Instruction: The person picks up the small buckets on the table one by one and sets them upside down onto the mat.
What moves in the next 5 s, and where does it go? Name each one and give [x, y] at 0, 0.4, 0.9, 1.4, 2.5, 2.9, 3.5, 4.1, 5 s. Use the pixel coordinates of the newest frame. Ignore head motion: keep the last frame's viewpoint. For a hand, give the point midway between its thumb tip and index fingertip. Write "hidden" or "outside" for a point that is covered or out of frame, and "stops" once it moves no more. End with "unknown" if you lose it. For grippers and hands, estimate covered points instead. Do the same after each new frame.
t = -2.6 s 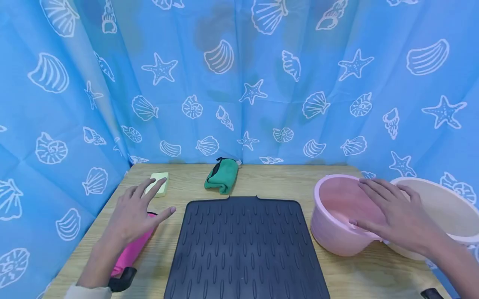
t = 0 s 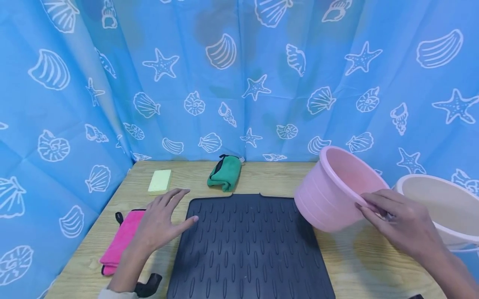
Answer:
pink plastic bucket: [338, 189] [330, 186] [318, 182] [302, 179] [265, 178] [253, 177] [235, 177] [217, 184] [164, 195]
right hand: [359, 203] [352, 200] [342, 195] [327, 190] [293, 187] [282, 187] [270, 185] [273, 191] [293, 245]

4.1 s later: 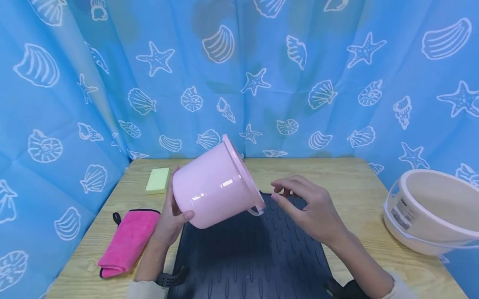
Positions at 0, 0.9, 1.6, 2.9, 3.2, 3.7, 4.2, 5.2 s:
pink plastic bucket: [216, 184] [162, 195] [151, 196] [176, 198] [181, 198] [191, 201] [200, 202] [210, 204]
left hand: [194, 185] [139, 195] [129, 190] [165, 180] [172, 179] [184, 176] [196, 175] [216, 177]
right hand: [275, 190] [295, 245] [301, 275] [298, 271] unknown

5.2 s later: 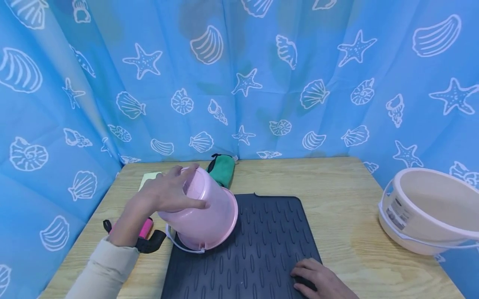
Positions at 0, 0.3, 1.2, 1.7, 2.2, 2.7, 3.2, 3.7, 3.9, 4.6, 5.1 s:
pink plastic bucket: [200, 209] [203, 209] [206, 210] stops
left hand: [207, 181] [211, 180] [217, 181] [220, 181] [222, 182] [225, 184] [228, 185] [230, 183] [236, 181] [260, 192] [271, 213]

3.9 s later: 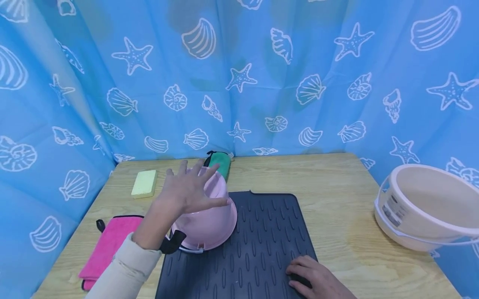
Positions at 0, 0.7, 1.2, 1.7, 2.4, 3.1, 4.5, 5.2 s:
left hand: [230, 180] [254, 190] [266, 212] [268, 235] [266, 249] [267, 256] [267, 261] [267, 261]
right hand: [288, 273] [288, 273] [288, 273] [288, 273] [288, 272] [288, 273] [390, 203] [423, 213]

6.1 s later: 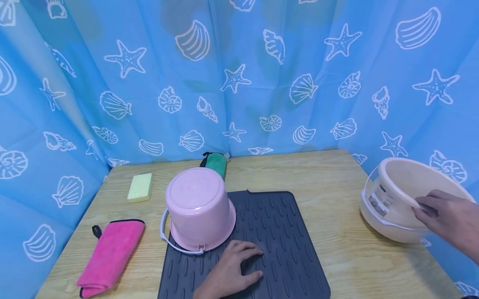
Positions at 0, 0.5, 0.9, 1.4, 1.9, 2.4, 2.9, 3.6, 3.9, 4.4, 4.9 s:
beige plastic bucket: [414, 200] [392, 189] [377, 186] [356, 183] [341, 181] [328, 181] [314, 180] [300, 181] [297, 181] [295, 180] [291, 180]
left hand: [267, 258] [267, 258] [266, 257] [266, 257] [266, 257] [266, 257] [266, 256] [265, 256] [265, 253] [261, 245] [260, 201]
right hand: [411, 201] [396, 199] [382, 196] [366, 193] [353, 188] [345, 189] [336, 187] [328, 182] [326, 180] [326, 179] [323, 178]

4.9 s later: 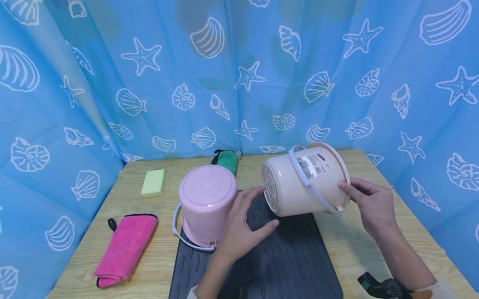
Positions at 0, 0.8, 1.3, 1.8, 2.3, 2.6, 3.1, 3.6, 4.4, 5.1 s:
beige plastic bucket: [305, 180] [305, 182] [296, 180] [290, 180] [287, 183] [286, 184] [284, 185] [284, 187] [283, 192] [283, 193]
left hand: [273, 201] [285, 174] [285, 169] [281, 166] [282, 168] [283, 168] [285, 170] [287, 171] [290, 173] [294, 174]
right hand: [338, 179] [338, 182] [329, 182] [331, 199] [311, 253] [307, 265] [304, 272] stops

